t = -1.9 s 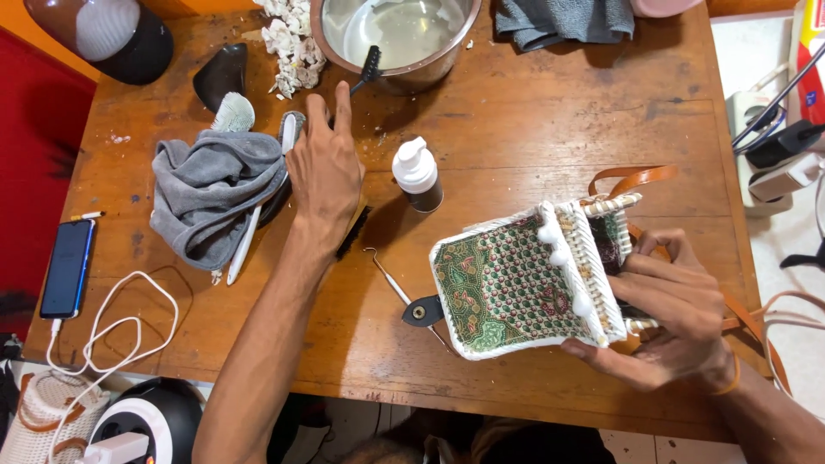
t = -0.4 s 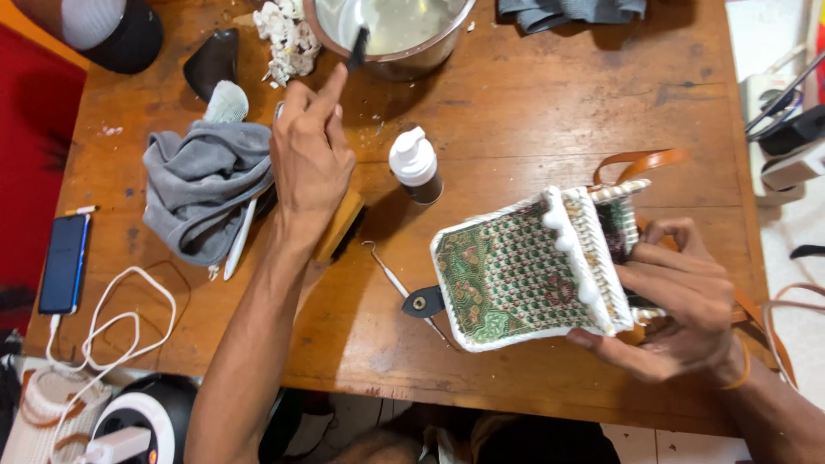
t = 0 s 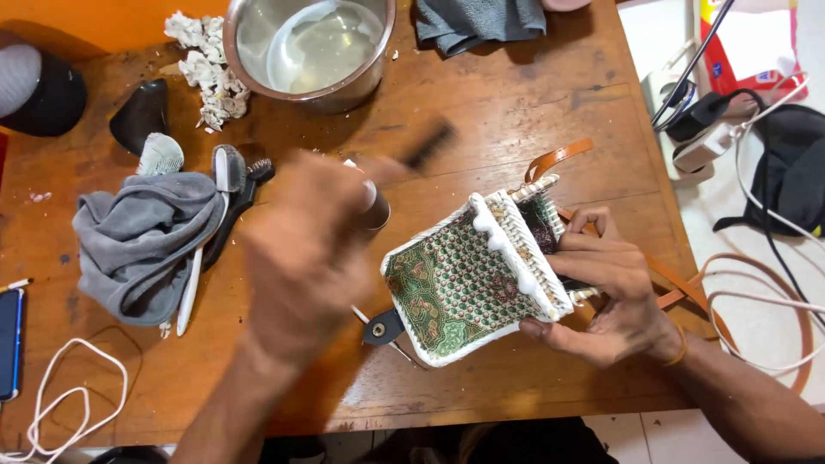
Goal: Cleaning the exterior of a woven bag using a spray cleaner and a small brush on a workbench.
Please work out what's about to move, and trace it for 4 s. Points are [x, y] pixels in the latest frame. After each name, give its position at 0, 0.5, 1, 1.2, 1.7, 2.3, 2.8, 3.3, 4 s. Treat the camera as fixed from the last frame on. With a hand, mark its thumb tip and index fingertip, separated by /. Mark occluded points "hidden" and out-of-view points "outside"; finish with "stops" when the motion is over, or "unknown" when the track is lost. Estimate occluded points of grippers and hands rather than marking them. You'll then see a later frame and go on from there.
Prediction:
small black toothbrush-style brush: [387, 178] [438, 265] [474, 303] [449, 277] [441, 248] [459, 309] [454, 341] [425, 258] [432, 321]
green and white woven bag with leather strap: [480, 271] [488, 259] [485, 251] [483, 256] [493, 258] [484, 251] [490, 260] [491, 261] [483, 262]
left hand: [350, 197]/[387, 159] [440, 261]/[481, 241] [476, 276]/[515, 262] [449, 254]/[502, 231] [449, 241]/[489, 219] [494, 299]/[514, 281] [480, 323]/[502, 302] [458, 263]/[474, 247] [474, 306]/[490, 290]
right hand: [536, 329]/[526, 282] [532, 316]/[524, 266] [533, 316]/[523, 264] [529, 319]/[522, 268] [529, 319]/[525, 270] [524, 320]/[524, 273] [527, 322]/[527, 279] [519, 327]/[523, 286] [522, 330]/[521, 279]

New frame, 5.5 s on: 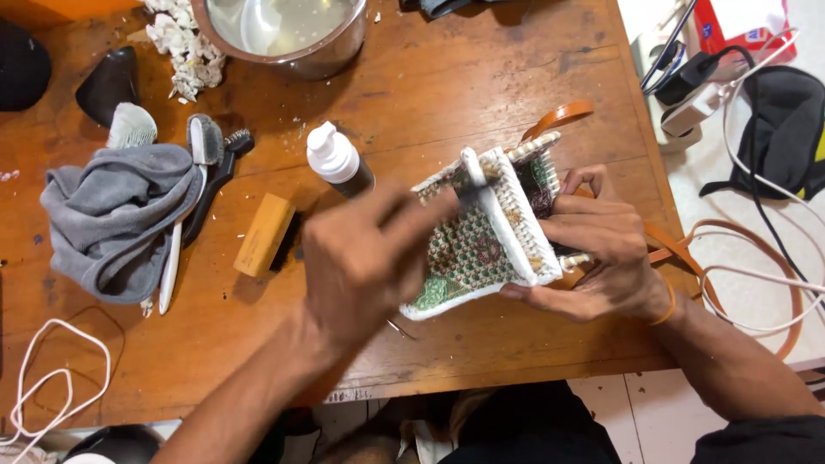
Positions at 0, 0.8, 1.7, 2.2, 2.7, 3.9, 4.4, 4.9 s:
small black toothbrush-style brush: [402, 219] [413, 262] [389, 228] [381, 209] [350, 187] [447, 282] [414, 251] [385, 222]
left hand: [437, 222]/[460, 206] [459, 253]/[472, 248] [432, 205]/[448, 196] [408, 186]/[434, 180] [398, 174]/[405, 158] [470, 259]/[495, 254] [441, 229]/[483, 213] [444, 220]/[471, 202]
right hand: [515, 289]/[513, 237] [521, 293]/[513, 240] [517, 302]/[511, 252] [519, 301]/[513, 251] [517, 309]/[510, 258] [519, 293]/[512, 247] stops

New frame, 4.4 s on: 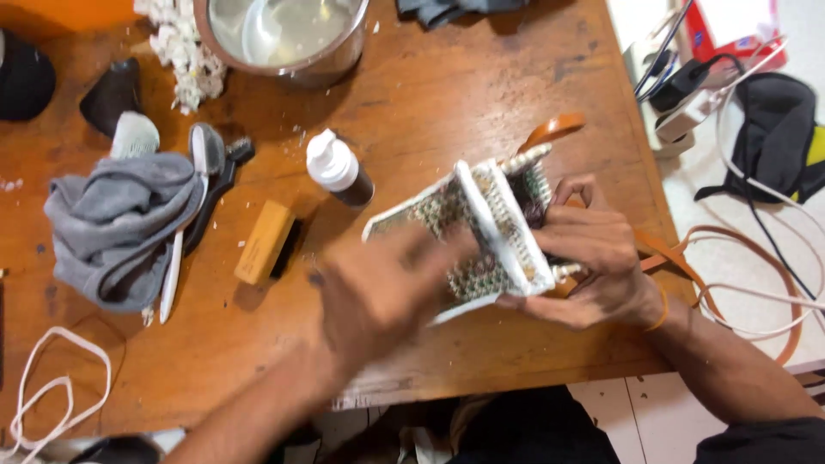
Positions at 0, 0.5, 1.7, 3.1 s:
small black toothbrush-style brush: [410, 255] [381, 226] [369, 212] [295, 203]
green and white woven bag with leather strap: [467, 236] [464, 239] [465, 244] [498, 226]
left hand: [436, 233]/[477, 216] [439, 223]/[466, 206] [405, 198]/[423, 198] [330, 206]/[320, 177]
right hand: [513, 294]/[506, 252] [511, 297]/[505, 247] [512, 306]/[502, 255] [536, 283]/[539, 246]

